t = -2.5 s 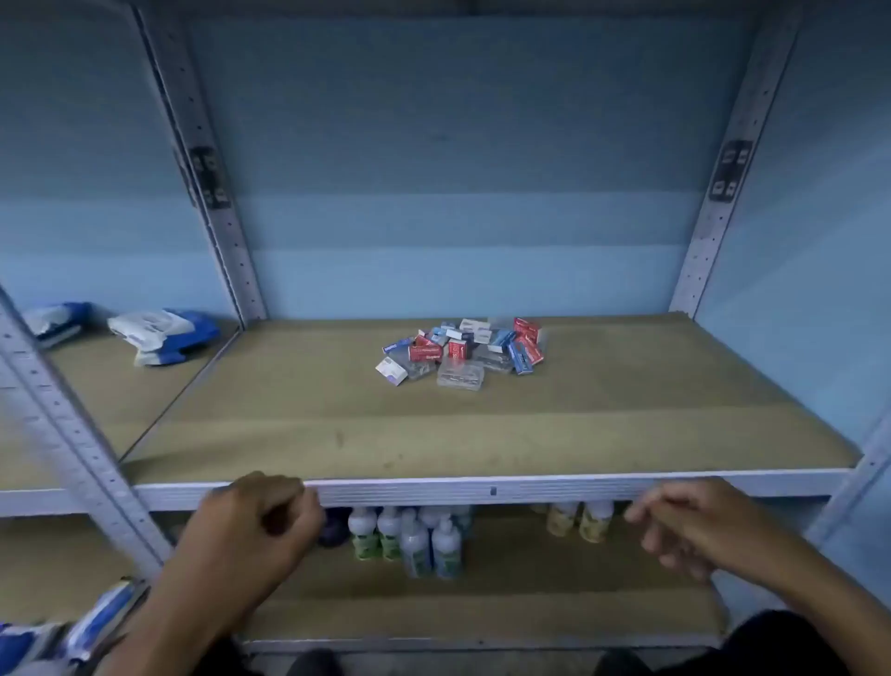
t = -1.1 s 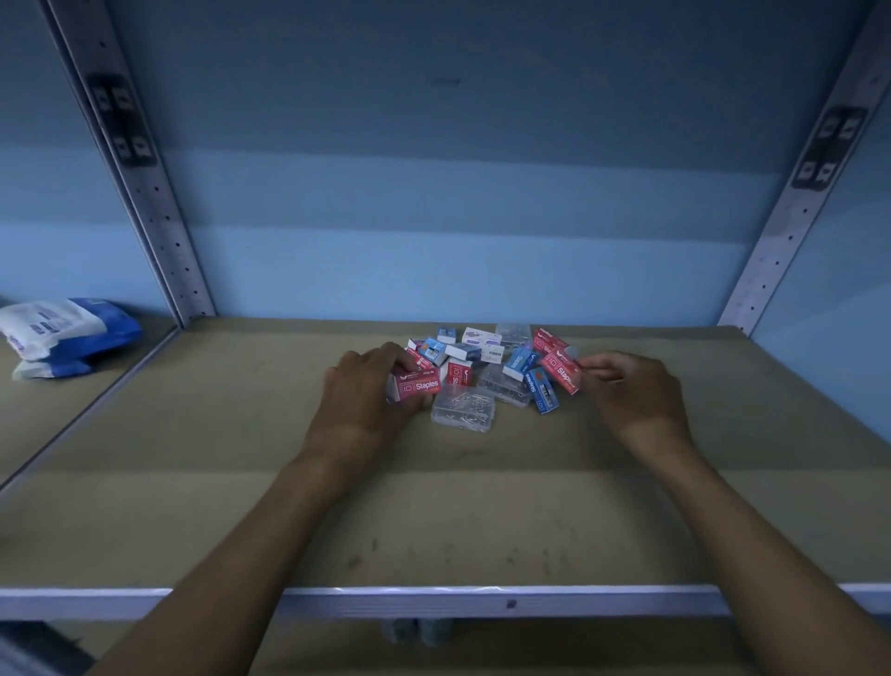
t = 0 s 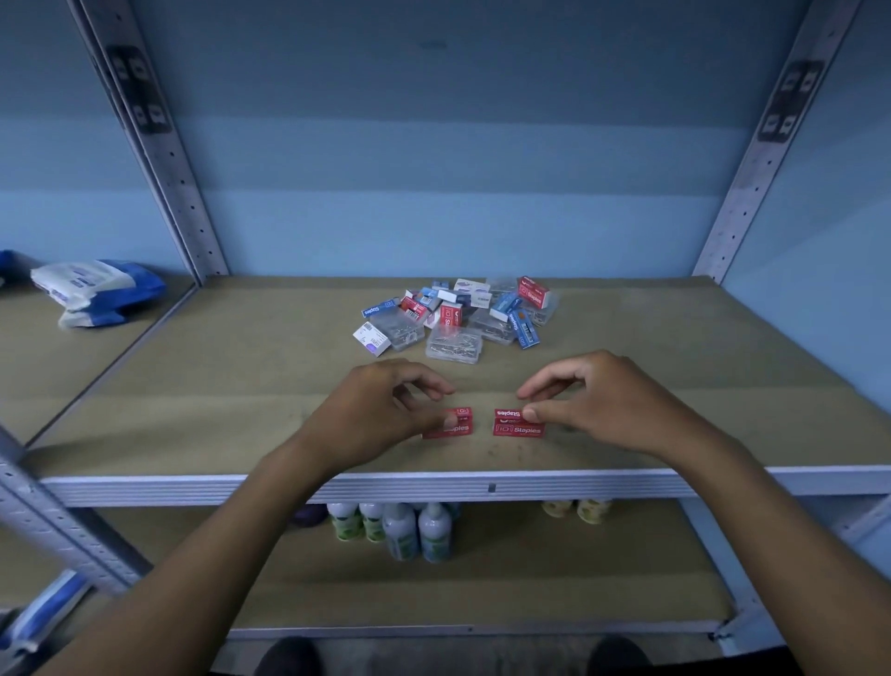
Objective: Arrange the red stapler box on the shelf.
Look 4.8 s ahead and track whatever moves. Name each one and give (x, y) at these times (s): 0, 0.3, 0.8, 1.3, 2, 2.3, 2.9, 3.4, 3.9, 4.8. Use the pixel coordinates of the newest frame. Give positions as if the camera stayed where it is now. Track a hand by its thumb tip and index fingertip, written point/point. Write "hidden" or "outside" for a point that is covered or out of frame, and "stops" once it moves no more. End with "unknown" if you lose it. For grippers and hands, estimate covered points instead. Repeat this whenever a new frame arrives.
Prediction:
red staples box: (450, 422) (455, 422) (548, 417) (580, 433) stops
red staples box: (518, 422) (520, 422) (607, 419) (648, 434) stops
blue staples box: (452, 297) (452, 297) (452, 297) (452, 297) (452, 297) (452, 297) (454, 297) (454, 296) (439, 341) (461, 400)
blue staples box: (523, 329) (523, 329) (523, 329) (523, 329) (523, 329) (523, 329) (521, 323) (521, 322) (519, 355) (547, 404)
left hand: (454, 421)/(452, 392) (453, 417)/(458, 408) (540, 407)/(546, 401) (582, 425)/(586, 419) (562, 398)/(560, 389) (489, 338)/(487, 318) (463, 313)/(456, 286) (459, 300)/(463, 289) (444, 353)/(439, 335) (460, 370)/(465, 362)
right hand: (522, 413)/(520, 399) (516, 414)/(508, 407) (603, 410)/(594, 402) (645, 424)/(634, 416) (623, 390)/(616, 385) (577, 365)/(568, 357) (508, 337)/(510, 299) (523, 336)/(522, 312) (533, 354)/(516, 340) (554, 382)/(540, 374)

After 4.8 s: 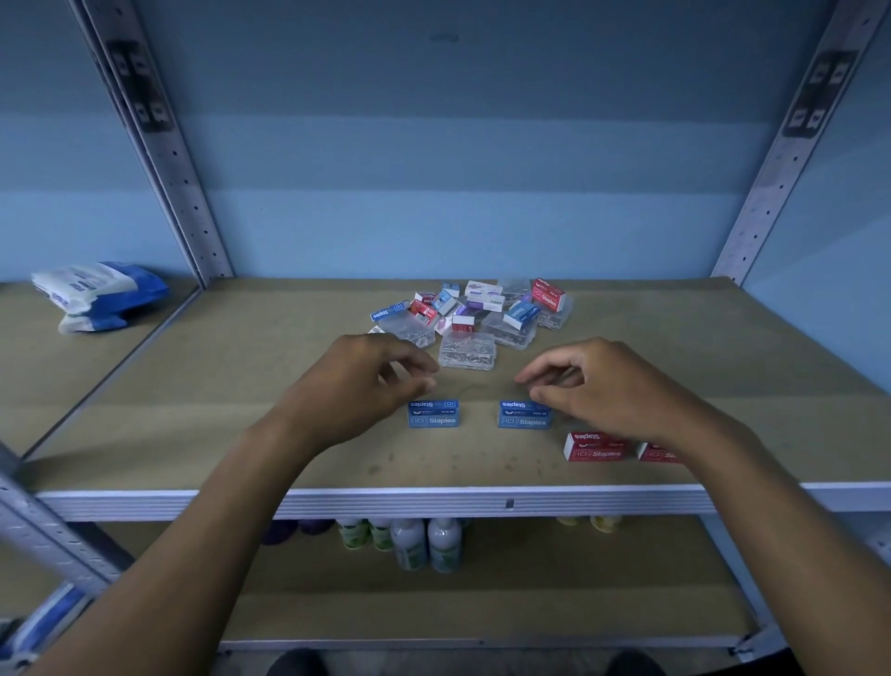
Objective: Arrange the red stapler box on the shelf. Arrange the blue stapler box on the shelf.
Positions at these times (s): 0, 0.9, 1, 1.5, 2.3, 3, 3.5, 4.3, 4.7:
blue staples box: (434, 414) (570, 376) (613, 381) (698, 430) stops
blue staples box: (525, 414) (641, 389) (685, 395) (758, 426) (753, 433) stops
transparent paperclip box: (367, 336) (367, 336) (367, 336) (367, 336) (367, 336) (367, 336) (363, 338) (392, 387) (397, 382)
transparent paperclip box: (468, 351) (468, 351) (468, 351) (468, 351) (468, 351) (468, 351) (425, 353) (461, 369) (478, 371)
left hand: (432, 383)/(437, 373) (572, 372)/(570, 359) (615, 379)/(612, 364) (706, 431)/(703, 413) (600, 379)/(595, 373) (403, 391)/(406, 378) (408, 370)/(381, 322) (391, 415)/(407, 369) (393, 387)/(406, 362)
right hand: (532, 391)/(517, 383) (653, 382)/(639, 372) (698, 390)/(684, 379) (766, 416)/(757, 410) (750, 383)/(730, 375) (518, 376)/(498, 371) (443, 373)/(423, 336) (468, 374)/(463, 362) (489, 347)/(476, 349)

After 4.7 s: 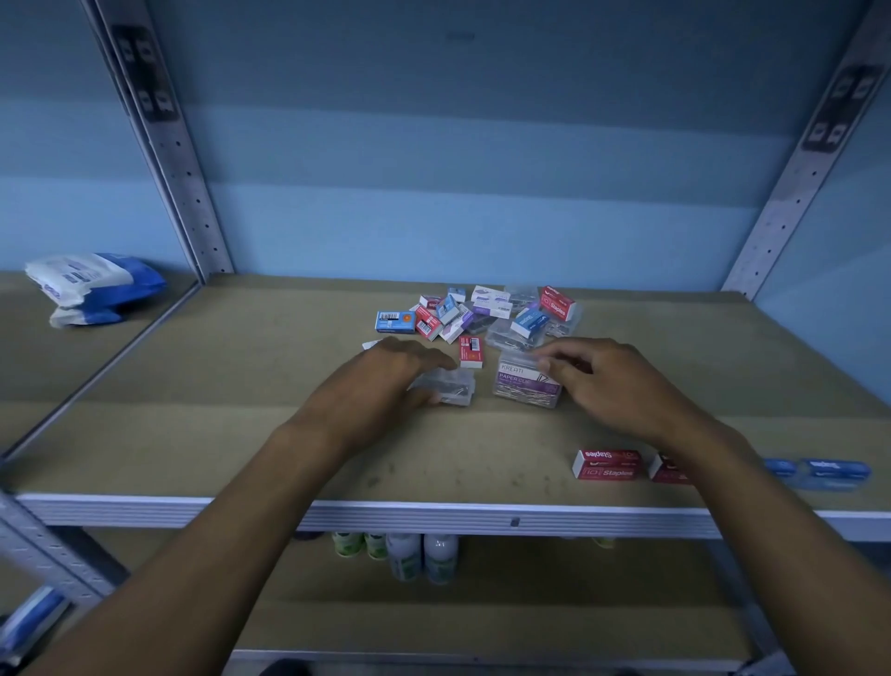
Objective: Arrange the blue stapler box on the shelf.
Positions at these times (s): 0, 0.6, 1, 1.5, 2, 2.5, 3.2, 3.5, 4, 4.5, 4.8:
transparent paperclip box: (445, 386) (440, 396) (420, 396) (296, 428) (285, 440) (267, 431) stops
transparent paperclip box: (528, 381) (526, 392) (517, 391) (406, 431) (379, 450) (387, 448) stops
red staples box: (471, 351) (471, 351) (471, 351) (471, 351) (471, 351) (471, 351) (471, 351) (473, 350) (475, 355) (464, 384) (456, 406)
red staples box: (557, 302) (557, 302) (557, 302) (557, 302) (557, 302) (557, 302) (557, 302) (555, 302) (552, 311) (551, 348) (525, 401)
left hand: (440, 390)/(454, 366) (436, 371)/(440, 356) (407, 395)/(422, 365) (278, 430)/(301, 395) (262, 440)/(289, 401) (311, 404)/(324, 378) (469, 379)/(465, 356) (479, 358)/(479, 323) (478, 365)/(486, 347) (484, 371)/(472, 358) (485, 398)/(454, 395)
right hand: (542, 357)/(527, 358) (539, 368)/(527, 362) (518, 386)/(512, 362) (410, 426)/(401, 397) (379, 448)/(372, 415) (413, 412)/(404, 391) (559, 359)/(543, 349) (552, 303)/(559, 285) (561, 306)/(550, 305) (565, 346)/(558, 318) (546, 405)/(530, 363)

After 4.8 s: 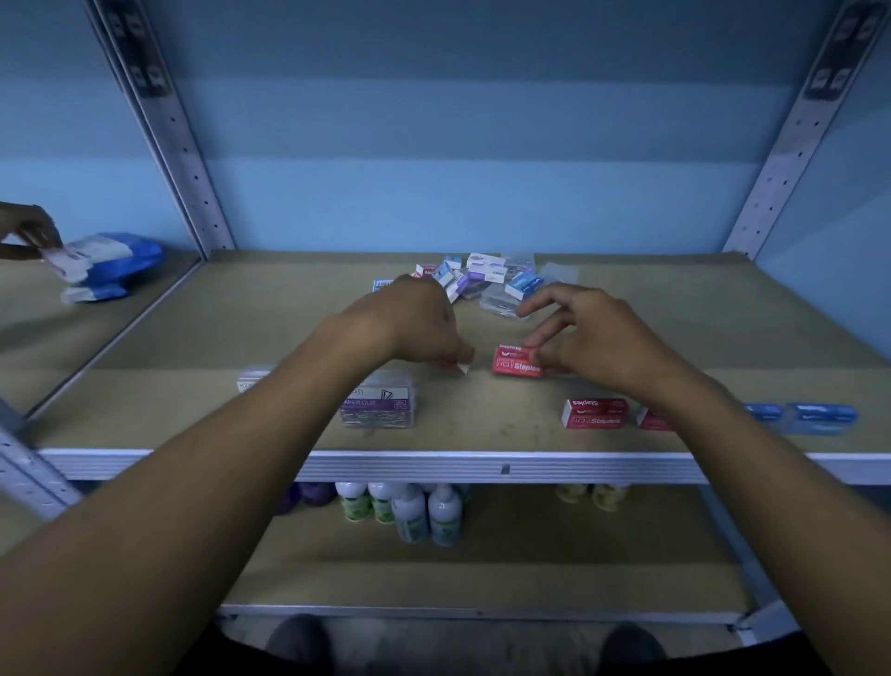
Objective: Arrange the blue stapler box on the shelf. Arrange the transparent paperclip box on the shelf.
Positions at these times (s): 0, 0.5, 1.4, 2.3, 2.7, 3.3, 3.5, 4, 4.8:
red staples box: (448, 364) (444, 372) (446, 373) (599, 349) (604, 364) (584, 383) stops
red staples box: (518, 361) (515, 378) (520, 378) (679, 382) (686, 387) (675, 388) (676, 388) (677, 388) (669, 380)
left hand: (475, 353)/(446, 353) (464, 329)/(439, 351) (442, 365)/(458, 357) (609, 360)/(613, 330) (616, 371)/(622, 353) (584, 391)/(589, 366) (601, 370)/(598, 356) (600, 373)/(609, 371) (549, 350)/(552, 341)
right hand: (536, 360)/(519, 319) (524, 357)/(510, 333) (528, 368)/(512, 362) (675, 371)/(663, 363) (676, 376)/(662, 366) (664, 375)/(650, 368) (663, 377)/(648, 367) (665, 376)/(649, 370) (618, 345)/(603, 332)

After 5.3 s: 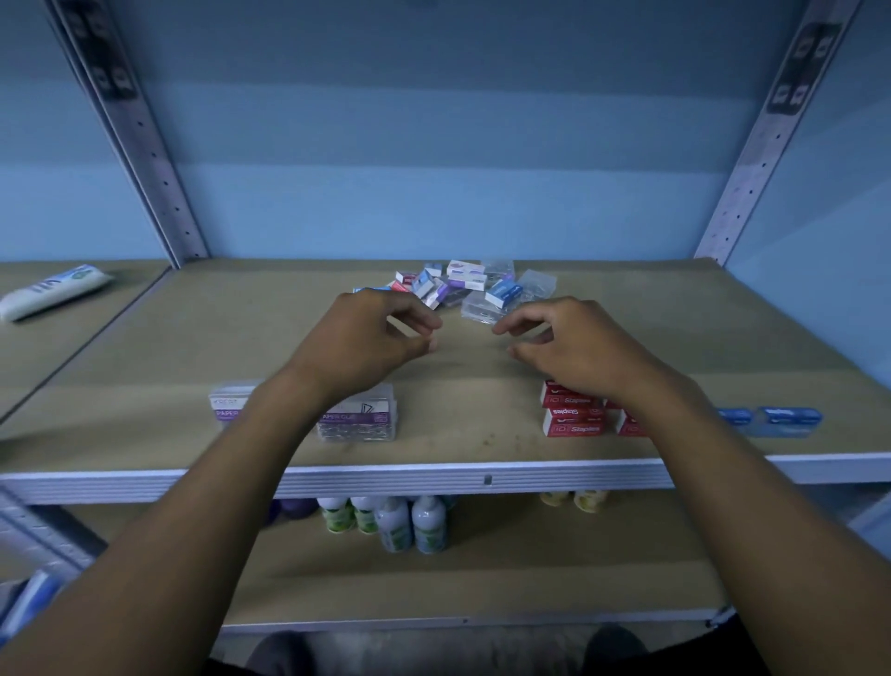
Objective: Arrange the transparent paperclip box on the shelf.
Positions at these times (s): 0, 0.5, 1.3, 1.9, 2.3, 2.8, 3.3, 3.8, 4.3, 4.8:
blue staples box: (379, 296) (382, 296) (379, 305) (412, 344) (420, 364) (423, 359) (418, 376) (424, 377) (422, 359) (414, 363)
blue staples box: (504, 293) (503, 294) (503, 305) (485, 334) (475, 368) (484, 359) (485, 362) stops
left hand: (431, 346)/(439, 328) (400, 316)/(395, 282) (380, 314)/(380, 297) (403, 345)/(412, 332) (413, 362)/(420, 349) (410, 362)/(423, 351) (411, 371)/(418, 357) (423, 383)/(427, 361) (423, 366)/(433, 344) (404, 363)/(415, 347)
right hand: (512, 349)/(495, 330) (496, 324)/(491, 280) (497, 314)/(493, 294) (485, 339)/(450, 262) (497, 357)/(451, 353) (495, 347)/(472, 346) (495, 349)/(475, 348) (495, 358)/(478, 348) stops

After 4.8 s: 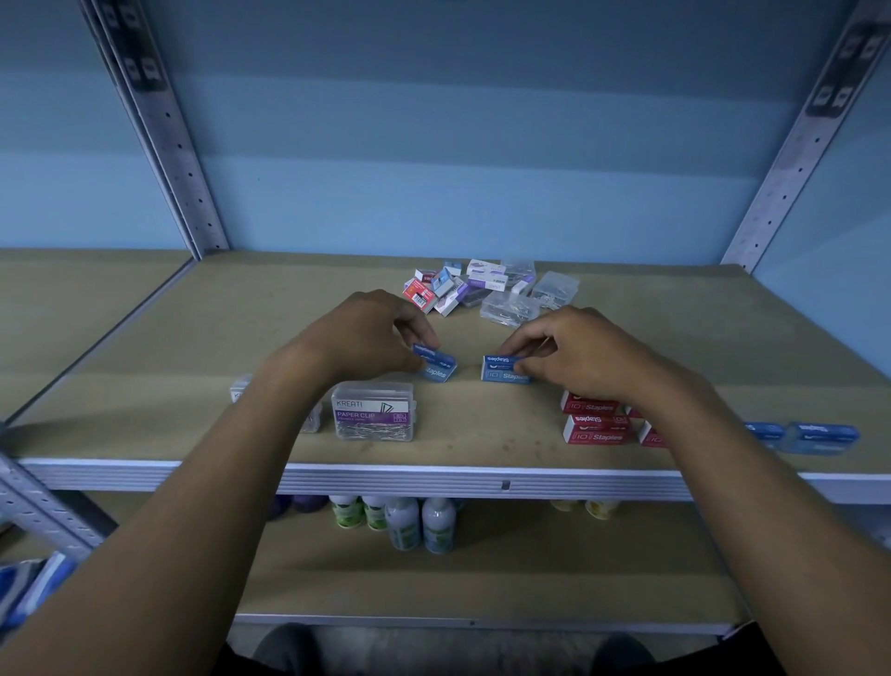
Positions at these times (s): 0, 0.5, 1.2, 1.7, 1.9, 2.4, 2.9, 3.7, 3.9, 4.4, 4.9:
blue staples box: (433, 362) (458, 356) (720, 364) (749, 401) (736, 405) (733, 400) (733, 400) (733, 400) (733, 400) hidden hidden
blue staples box: (505, 369) (523, 361) (773, 374) (803, 402) (794, 407) stops
transparent paperclip box: (508, 309) (508, 309) (508, 309) (508, 309) (508, 309) (508, 309) (508, 309) (520, 312) (513, 321) (492, 367) (496, 367)
transparent paperclip box: (555, 290) (555, 290) (555, 290) (555, 290) (555, 290) (555, 290) (555, 290) (556, 289) (552, 300) (569, 333) (568, 336)
left hand: (422, 363)/(435, 347) (444, 357)/(454, 347) (706, 367)/(702, 352) (741, 398)/(739, 387) (729, 401)/(724, 388) (665, 364)/(655, 347) (490, 356)/(488, 325) (545, 352)/(523, 296) (538, 361)/(518, 306) (502, 398)/(503, 349) (497, 381)/(502, 344)
right hand: (518, 365)/(500, 356) (527, 357)/(512, 347) (774, 375)/(756, 355) (805, 396)/(785, 382) (797, 402)/(775, 387) (773, 365)/(751, 352) (591, 336)/(569, 318) (570, 323)/(543, 285) (573, 326)/(540, 301) (567, 353)/(556, 316) (574, 353)/(577, 328)

